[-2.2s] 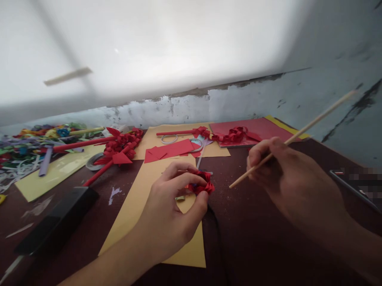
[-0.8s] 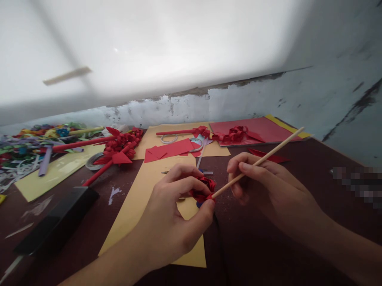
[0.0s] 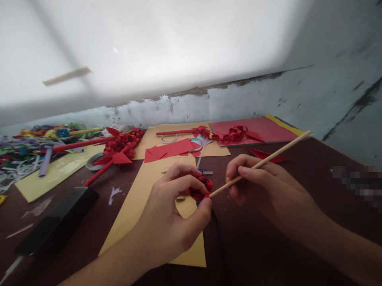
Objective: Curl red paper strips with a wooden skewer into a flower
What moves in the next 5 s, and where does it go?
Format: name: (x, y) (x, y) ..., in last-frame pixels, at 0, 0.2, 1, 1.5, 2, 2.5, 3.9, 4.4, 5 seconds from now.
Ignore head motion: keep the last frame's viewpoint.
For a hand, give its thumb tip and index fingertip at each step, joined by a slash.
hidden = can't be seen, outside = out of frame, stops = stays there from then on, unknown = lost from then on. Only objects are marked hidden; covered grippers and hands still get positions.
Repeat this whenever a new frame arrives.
red paper flower: (202, 188) (201, 188) (200, 188) (200, 185) (203, 185) (206, 187) (207, 186) (209, 184) (212, 192)
wooden skewer: (259, 164) (260, 166) (258, 168) (270, 150) (237, 178) (236, 184) (245, 184) (242, 180) (254, 161)
left hand: (207, 198)/(212, 201) (206, 199)/(211, 203) (204, 201)/(209, 203) (199, 191)/(209, 195) (205, 191)/(214, 193) (211, 192)/(217, 192) (210, 195)/(216, 194) (211, 195)/(215, 195) (205, 205)/(216, 207)
right hand: (233, 165)/(230, 178) (233, 167)/(230, 179) (233, 173)/(230, 180) (243, 162)/(247, 177) (214, 197)/(212, 190) (214, 196)/(214, 188) (215, 195)/(211, 184) (217, 194)/(215, 186) (224, 184)/(217, 182)

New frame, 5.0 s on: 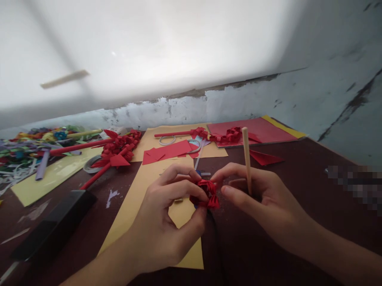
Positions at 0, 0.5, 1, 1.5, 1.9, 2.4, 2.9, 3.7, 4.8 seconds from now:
red paper flower: (207, 194) (207, 196) (205, 195) (204, 187) (205, 187) (204, 188) (205, 189) (205, 187) (203, 183)
wooden skewer: (247, 163) (247, 166) (242, 165) (247, 189) (245, 200) (248, 202) (255, 203) (254, 190) (244, 160)
left hand: (201, 206)/(210, 209) (197, 207)/(208, 211) (199, 209)/(211, 209) (205, 194)/(210, 197) (207, 195)/(213, 200) (203, 195)/(209, 200) (204, 196)/(208, 199) (205, 198)/(212, 198) (200, 197)/(207, 192)
right hand: (218, 185)/(212, 184) (214, 196)/(207, 184) (211, 193)/(206, 182) (209, 200)/(210, 187) (214, 197)/(211, 189) (215, 198)/(212, 192) (214, 199)/(216, 193) (215, 196)/(214, 185) (214, 182)/(211, 181)

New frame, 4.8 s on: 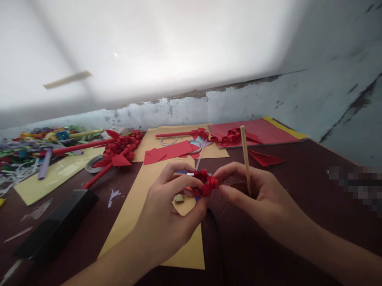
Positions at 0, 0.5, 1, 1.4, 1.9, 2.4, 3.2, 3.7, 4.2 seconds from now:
red paper flower: (205, 184) (204, 183) (202, 184) (208, 194) (210, 202) (209, 206) (210, 211) (205, 198) (207, 197)
wooden skewer: (247, 161) (251, 159) (247, 160) (239, 163) (231, 170) (225, 177) (221, 181) (237, 164) (235, 166)
left hand: (202, 197)/(209, 193) (209, 192)/(210, 191) (203, 180)/(207, 182) (207, 189)/(210, 189) (221, 223)/(209, 205) (217, 226)/(209, 210) (217, 232)/(212, 220) (212, 214)/(212, 206) (212, 207)/(214, 204)
right hand: (216, 183)/(213, 182) (212, 187)/(213, 183) (210, 188)/(215, 185) (210, 199)/(208, 184) (211, 214)/(214, 202) (216, 222)/(217, 213) (220, 226)/(222, 214) (212, 199)/(212, 186) (210, 201)/(213, 190)

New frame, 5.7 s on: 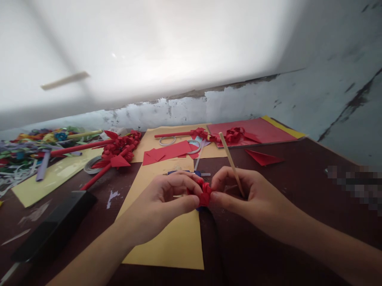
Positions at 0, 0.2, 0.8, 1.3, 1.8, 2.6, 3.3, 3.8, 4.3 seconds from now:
red paper flower: (203, 194) (203, 194) (203, 195) (201, 194) (197, 191) (198, 193) (194, 194) (192, 191) (192, 191)
wooden skewer: (232, 165) (231, 166) (231, 166) (235, 164) (247, 173) (248, 170) (246, 171) (249, 172) (245, 172)
left hand: (206, 200)/(206, 203) (208, 201)/(208, 205) (207, 198)/(206, 208) (204, 193)/(206, 205) (198, 198)/(199, 203) (203, 199)/(203, 207) (200, 197)/(197, 205) (200, 196)/(195, 202) (199, 192)/(197, 204)
right hand: (205, 204)/(212, 195) (206, 204)/(211, 195) (206, 205)/(212, 196) (215, 180)/(216, 196) (233, 158)/(227, 188) (230, 163)/(222, 190) (224, 164)/(217, 187) (222, 171)/(217, 184) (220, 167)/(226, 205)

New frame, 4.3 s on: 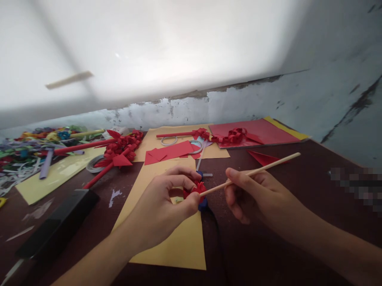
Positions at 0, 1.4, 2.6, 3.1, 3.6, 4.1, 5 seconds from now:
wooden skewer: (250, 174) (245, 191) (248, 192) (252, 191) (255, 190) (254, 192) (253, 193)
left hand: (203, 193)/(201, 205) (201, 192)/(199, 200) (202, 195)/(203, 196) stops
right hand: (224, 168)/(230, 207) (220, 194)/(213, 196) (221, 195)/(214, 196) (220, 195)/(214, 195) (221, 193)/(214, 194) (218, 196)/(213, 194) (218, 196)/(213, 196)

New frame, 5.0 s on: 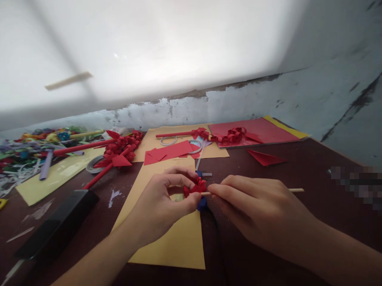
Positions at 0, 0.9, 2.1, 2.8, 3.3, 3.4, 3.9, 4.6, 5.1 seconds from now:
wooden skewer: (251, 192) (249, 192) (249, 188) (246, 185) (244, 182) (244, 182) (245, 184) stops
left hand: (204, 192)/(201, 198) (204, 193)/(199, 197) (205, 193)/(197, 200) (204, 194)/(198, 200) (206, 195)/(198, 200) (207, 195)/(198, 200) (208, 199)/(200, 199) (203, 189)/(203, 201) (203, 193)/(200, 200)

